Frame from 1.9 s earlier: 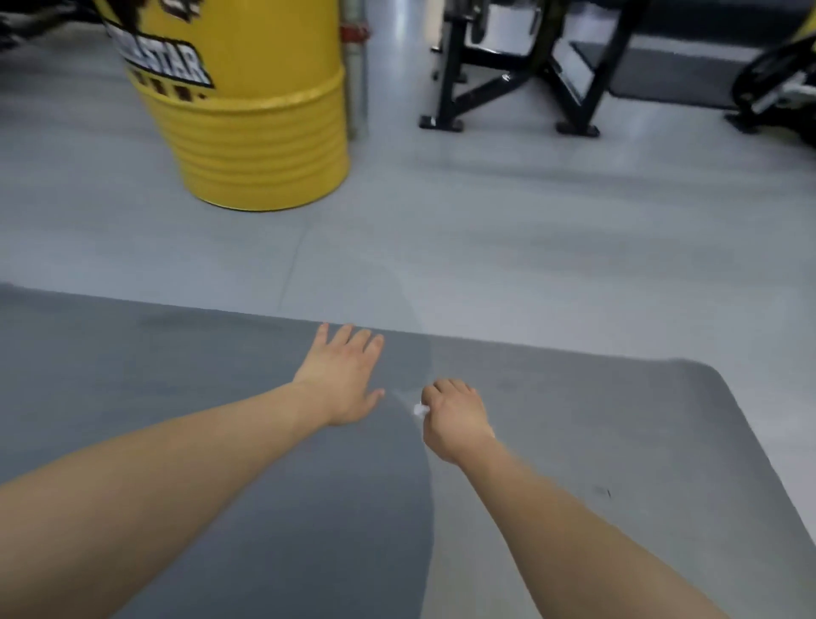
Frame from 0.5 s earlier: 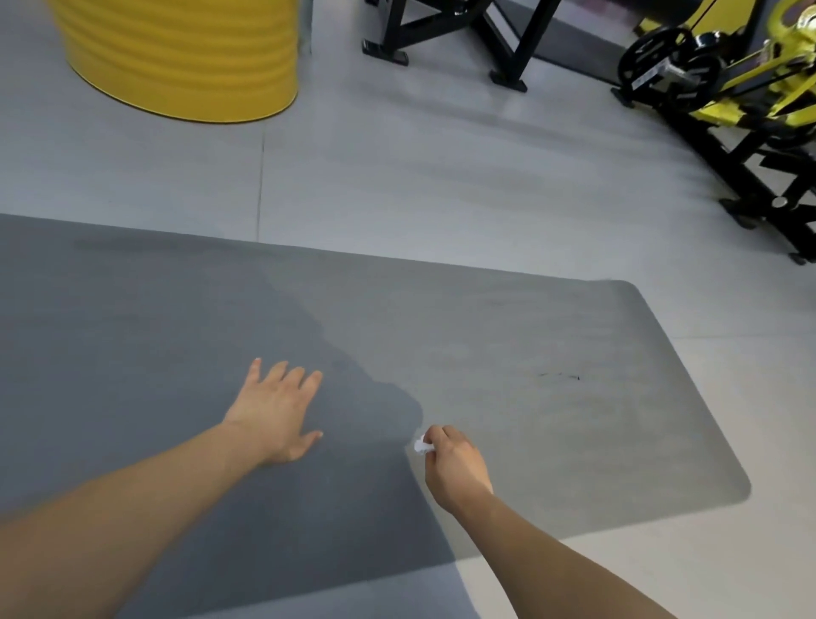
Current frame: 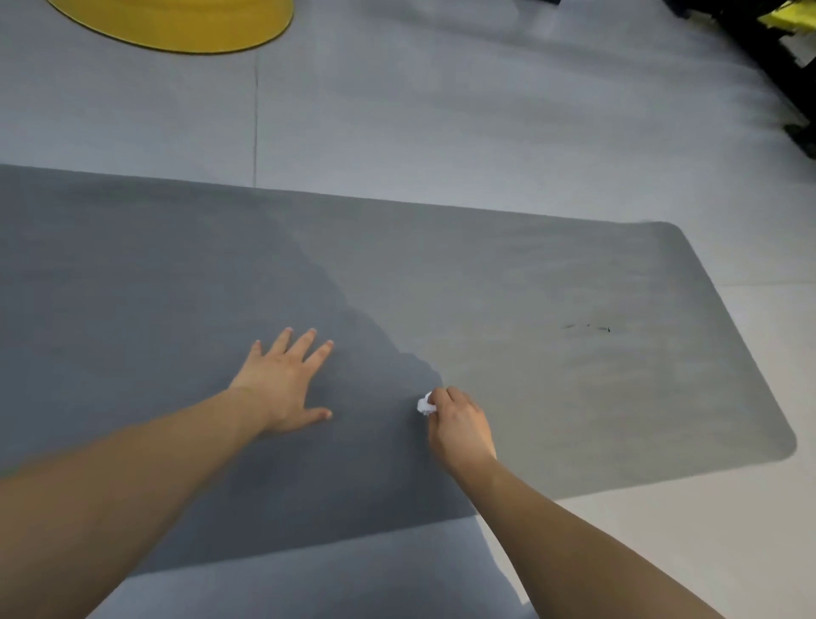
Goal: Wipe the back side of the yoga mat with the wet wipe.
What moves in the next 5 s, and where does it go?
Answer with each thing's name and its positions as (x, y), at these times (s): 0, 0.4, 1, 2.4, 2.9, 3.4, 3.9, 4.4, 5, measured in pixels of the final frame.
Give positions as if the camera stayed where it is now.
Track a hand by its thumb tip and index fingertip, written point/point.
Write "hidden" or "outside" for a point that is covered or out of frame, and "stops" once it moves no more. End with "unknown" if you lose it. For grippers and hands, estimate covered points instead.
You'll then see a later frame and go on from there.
crumpled white wet wipe: (426, 406) (391, 427) (433, 433) (417, 422) (466, 376) (463, 361) (379, 353) (382, 330) (408, 301)
left hand: (334, 409)/(329, 336) (307, 442)/(326, 364) (308, 440)/(349, 381) (344, 423)/(343, 335) (343, 406)/(340, 320) (344, 406)/(339, 316) (338, 370)/(343, 314) (335, 377)/(333, 288) (319, 349)/(332, 288)
right hand: (441, 412)/(433, 410) (400, 442)/(393, 438) (445, 455)/(437, 443) (423, 437)/(413, 433) (476, 390)/(469, 386) (473, 380)/(465, 369) (397, 371)/(385, 359) (394, 337)/(387, 339) (414, 306)/(409, 311)

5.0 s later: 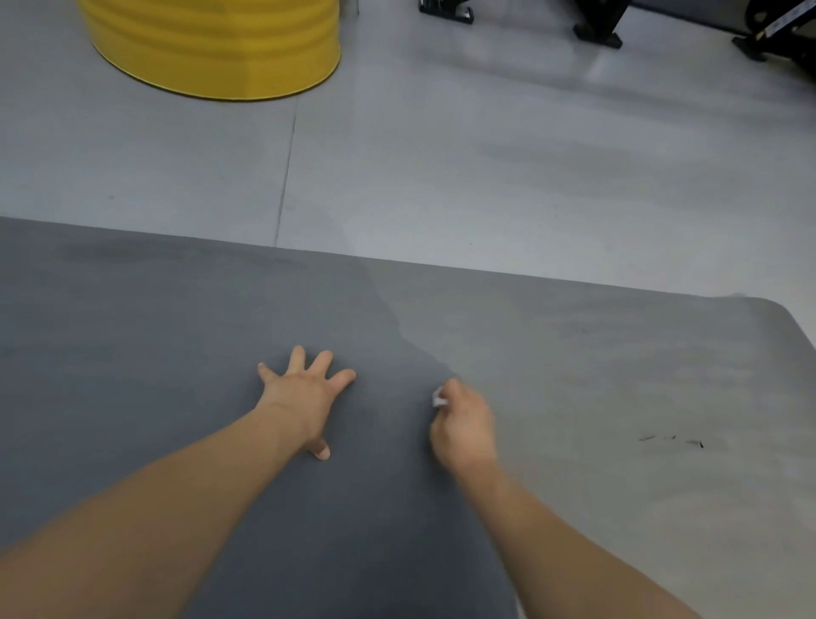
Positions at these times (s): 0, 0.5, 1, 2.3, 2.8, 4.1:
crumpled white wet wipe: (440, 398) (500, 373) (445, 346) (411, 281) (355, 286) (376, 307)
left hand: (324, 459)/(349, 374) (326, 459)/(344, 342) stops
right hand: (448, 407)/(441, 410) (512, 392)/(502, 384) (460, 364)/(452, 356) (423, 289)/(420, 282) (368, 291)/(359, 285) (391, 325)/(381, 319)

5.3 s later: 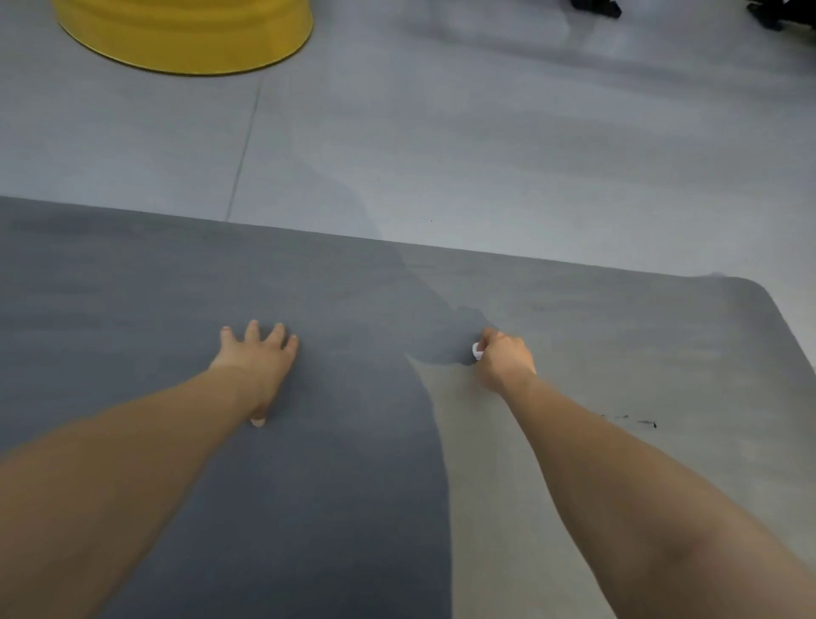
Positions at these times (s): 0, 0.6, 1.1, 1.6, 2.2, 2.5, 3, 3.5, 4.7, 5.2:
crumpled white wet wipe: (478, 351) (452, 314) (511, 277) (509, 232) (717, 270) (774, 288) (799, 289) (716, 387) (652, 574) (520, 614)
left hand: (265, 420)/(289, 331) (424, 337)/(419, 294) (498, 275)/(497, 252) (526, 235)/(500, 222) (722, 288)/(689, 268) (781, 303)/(739, 289) (760, 306)/(748, 277) (715, 410)/(665, 375) (492, 577)/(526, 463) (489, 573)/(553, 488)
right hand: (482, 348)/(483, 348) (461, 320)/(456, 325) (521, 284)/(530, 274) (516, 237)/(520, 227) (746, 271)/(743, 285) (803, 298)/(797, 281) outside (727, 407)/(704, 402) (663, 593)/(668, 590) outside

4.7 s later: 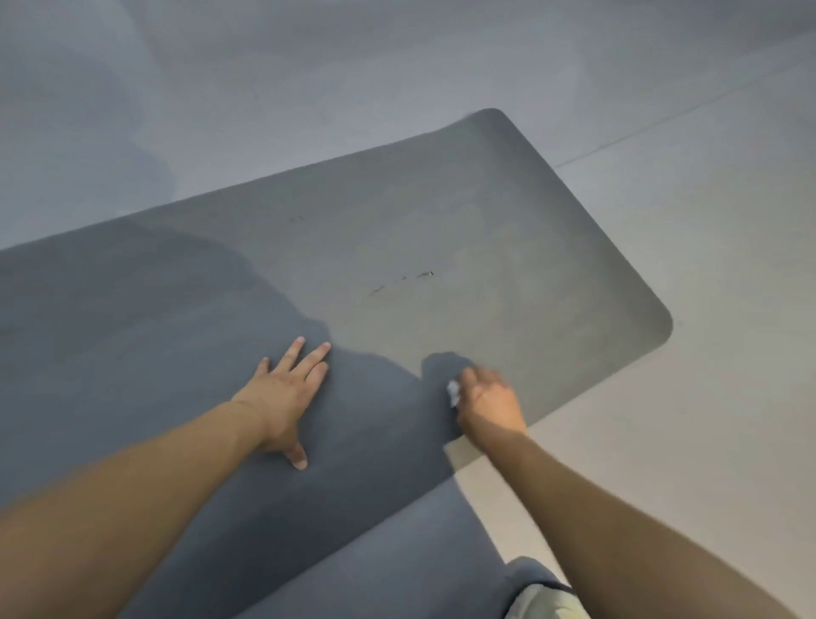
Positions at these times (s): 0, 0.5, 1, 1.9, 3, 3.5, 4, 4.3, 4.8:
crumpled white wet wipe: (454, 392) (334, 482) (469, 402) (396, 385) (298, 364) (317, 311) (385, 261) (272, 304) (355, 251)
left hand: (306, 467)/(321, 361) (305, 465)/(346, 369) (306, 466)/(347, 368) (295, 415)/(301, 343) (282, 377)/(261, 282) (280, 376)/(265, 279) (261, 342)/(241, 250) stops
right hand: (465, 401)/(467, 397) (362, 483)/(356, 481) (484, 407)/(483, 413) (418, 399)/(403, 391) (313, 390)/(300, 377) (330, 326)/(320, 322) (395, 276)/(387, 275) (295, 320)/(285, 310) (376, 260)/(368, 254)

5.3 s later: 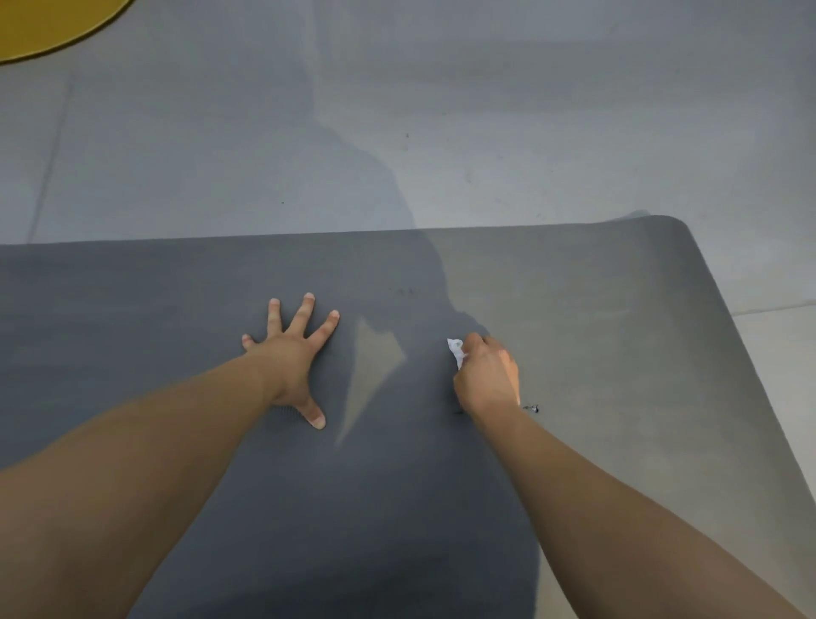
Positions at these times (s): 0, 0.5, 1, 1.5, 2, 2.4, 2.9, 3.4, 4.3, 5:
crumpled white wet wipe: (456, 351) (454, 349) (457, 351) (367, 345) (390, 315) (493, 305) (442, 275) (360, 264) (462, 235) (456, 280)
left hand: (325, 433)/(336, 313) (322, 429)/(335, 311) (330, 390)/(338, 308) (305, 350)/(308, 256) (304, 351)/(309, 259) (301, 351)/(309, 256) (298, 350)/(309, 252) (300, 348)/(317, 244) stops
right hand: (474, 359)/(471, 357) (470, 356)/(464, 353) (472, 359)/(465, 366) (379, 366)/(368, 357) (396, 331)/(391, 320) (505, 322)/(505, 312) (449, 289)/(450, 283) (371, 273)/(368, 271) (468, 250)/(464, 243) (455, 295)/(450, 287)

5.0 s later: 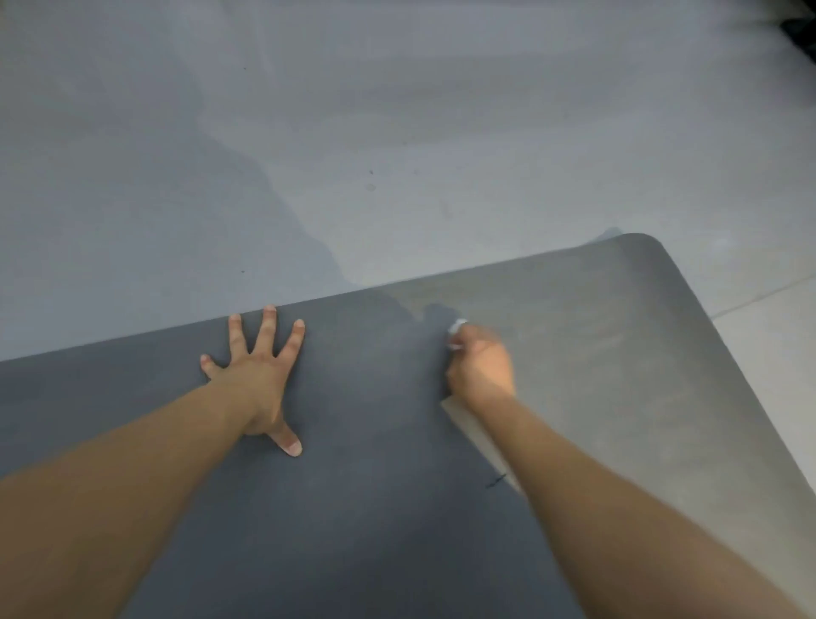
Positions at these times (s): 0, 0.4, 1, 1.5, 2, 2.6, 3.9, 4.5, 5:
crumpled white wet wipe: (456, 333) (519, 374) (569, 385) (506, 427) (508, 471) (559, 476) (564, 585) outside outside
left hand: (302, 458)/(298, 320) (300, 447)/(352, 334) (419, 474)/(476, 368) (417, 475)/(485, 377) (418, 477)/(484, 378) (508, 497)/(551, 420) (545, 537)/(597, 459) (609, 591)/(631, 497) (596, 597)/(646, 503)
right hand: (460, 352)/(451, 341) (537, 398)/(520, 368) (582, 390)/(573, 385) (524, 436)/(515, 433) (529, 503)/(515, 485) (575, 505)/(563, 489) outside/(569, 601) outside outside

